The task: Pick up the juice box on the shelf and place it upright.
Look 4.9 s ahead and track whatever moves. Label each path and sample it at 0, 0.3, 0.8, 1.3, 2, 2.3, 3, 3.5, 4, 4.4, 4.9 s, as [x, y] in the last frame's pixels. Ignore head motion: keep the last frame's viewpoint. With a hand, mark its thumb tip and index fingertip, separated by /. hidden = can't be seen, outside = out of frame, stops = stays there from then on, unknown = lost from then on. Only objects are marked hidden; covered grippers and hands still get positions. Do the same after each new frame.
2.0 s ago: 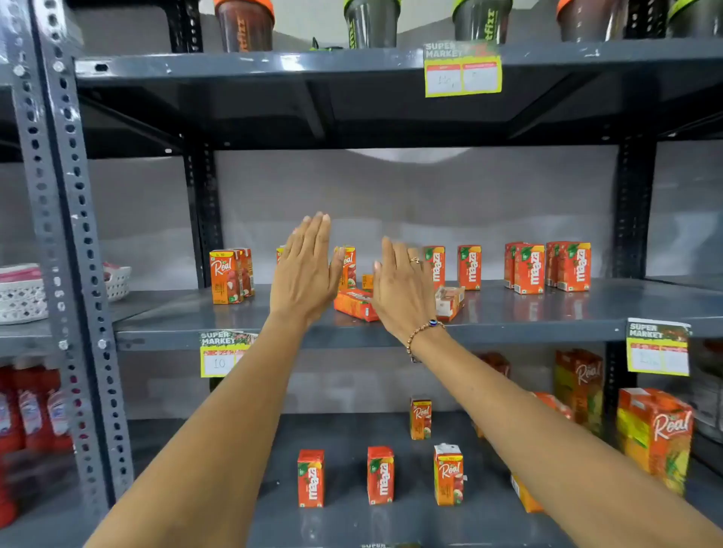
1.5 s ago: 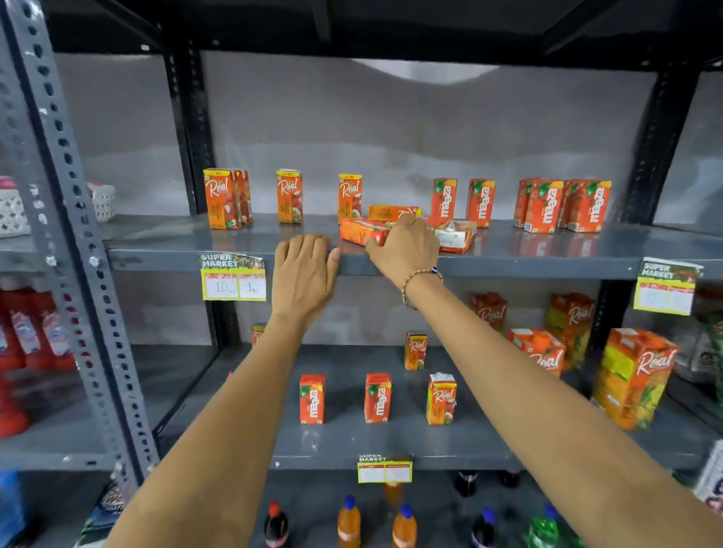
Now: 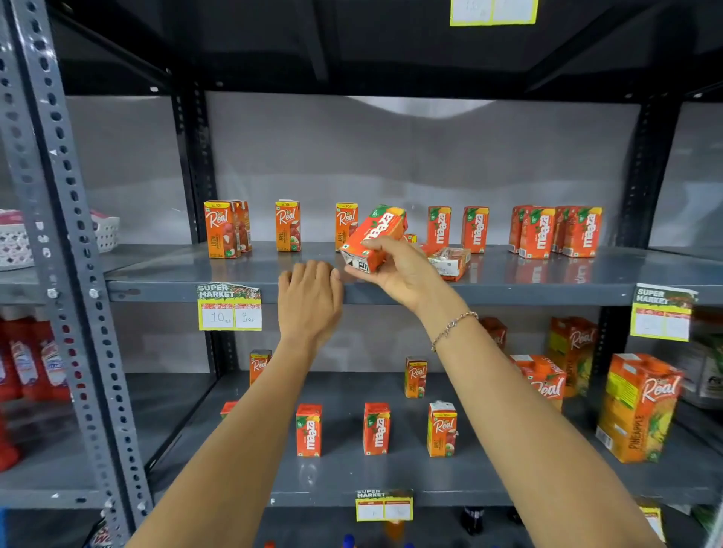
red Maaza juice box: [374, 238] [382, 213] [413, 210] [484, 224] [480, 234] stops
red Maaza juice box: hidden hidden [407, 260] [407, 260] [407, 260] [405, 259] [406, 222] [372, 234] [424, 197] [442, 223] [439, 230]
left hand: [333, 271]/[325, 285] [371, 279]/[360, 287] [371, 281]/[358, 289] [370, 281]/[356, 287] [370, 281]/[356, 285] [370, 282]/[358, 287] [369, 283]/[358, 286] [367, 288]/[359, 277] [370, 283]/[359, 287] [370, 285]/[358, 285] [371, 276]/[357, 288]
right hand: [358, 243]/[364, 233] [375, 238]/[380, 213] [411, 231]/[416, 209] [478, 233]/[492, 227] [472, 224]/[474, 221] [419, 257]/[390, 238] [400, 196]/[400, 212] [359, 263]/[355, 232] [412, 211]/[425, 199] [436, 229]/[452, 221] [470, 225]/[466, 234]

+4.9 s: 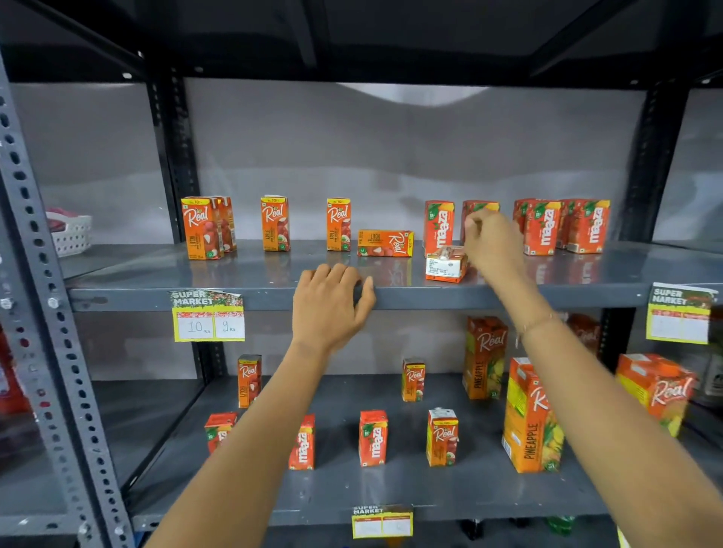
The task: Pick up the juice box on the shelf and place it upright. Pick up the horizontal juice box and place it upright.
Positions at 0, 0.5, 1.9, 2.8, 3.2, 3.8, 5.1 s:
orange Real litchi juice box: [446, 266] [446, 266] [431, 244] [267, 227] [277, 228] [268, 228] [268, 228]
orange Real litchi juice box: [385, 243] [385, 243] [385, 243] [385, 243] [385, 243] [389, 224] [336, 229]
left hand: [366, 279]/[351, 291] [398, 255]/[479, 229] [439, 283]/[448, 229] [276, 234]/[259, 223] [262, 209]/[260, 189] [387, 229]/[371, 214] [341, 230]/[328, 225]
right hand: [473, 221]/[468, 231] [475, 287]/[482, 280] [414, 271]/[422, 257] [423, 281]/[420, 277] [457, 283]/[456, 277] [460, 283]/[455, 276] [454, 285]/[451, 278]

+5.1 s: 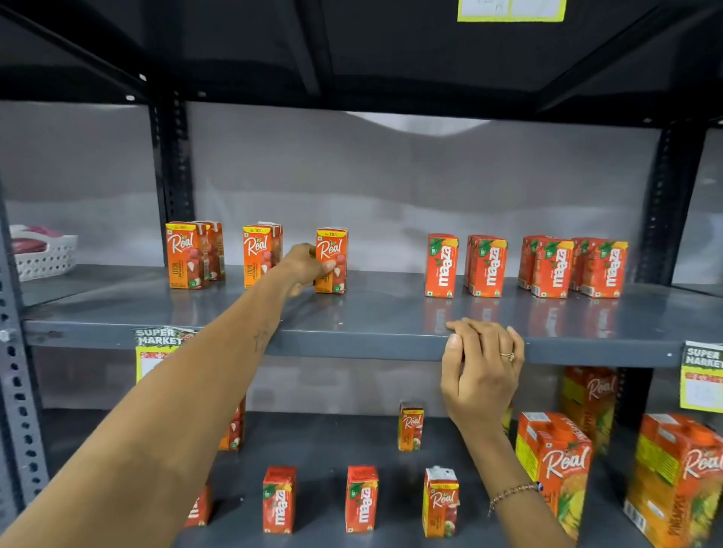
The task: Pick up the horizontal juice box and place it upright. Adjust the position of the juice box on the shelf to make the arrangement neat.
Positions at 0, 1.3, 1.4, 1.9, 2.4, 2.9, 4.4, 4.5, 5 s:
orange Real litchi juice box: [331, 261] [348, 258] [341, 258] [334, 257] [334, 258] [336, 256] stops
left hand: [338, 261]/[325, 255] [284, 272]/[249, 253] [283, 272]/[249, 253] [285, 272]/[249, 253] [268, 277]/[229, 257] [359, 272]/[316, 261] [461, 280]/[430, 256] [462, 280]/[432, 255] [361, 255]/[301, 227]
right hand: [459, 333]/[456, 324] [325, 268]/[364, 254] [320, 269]/[358, 253] [312, 267]/[350, 252] [353, 288]/[378, 280] [414, 277]/[456, 271] [477, 277]/[507, 262] [476, 276]/[507, 261] [427, 269]/[455, 258]

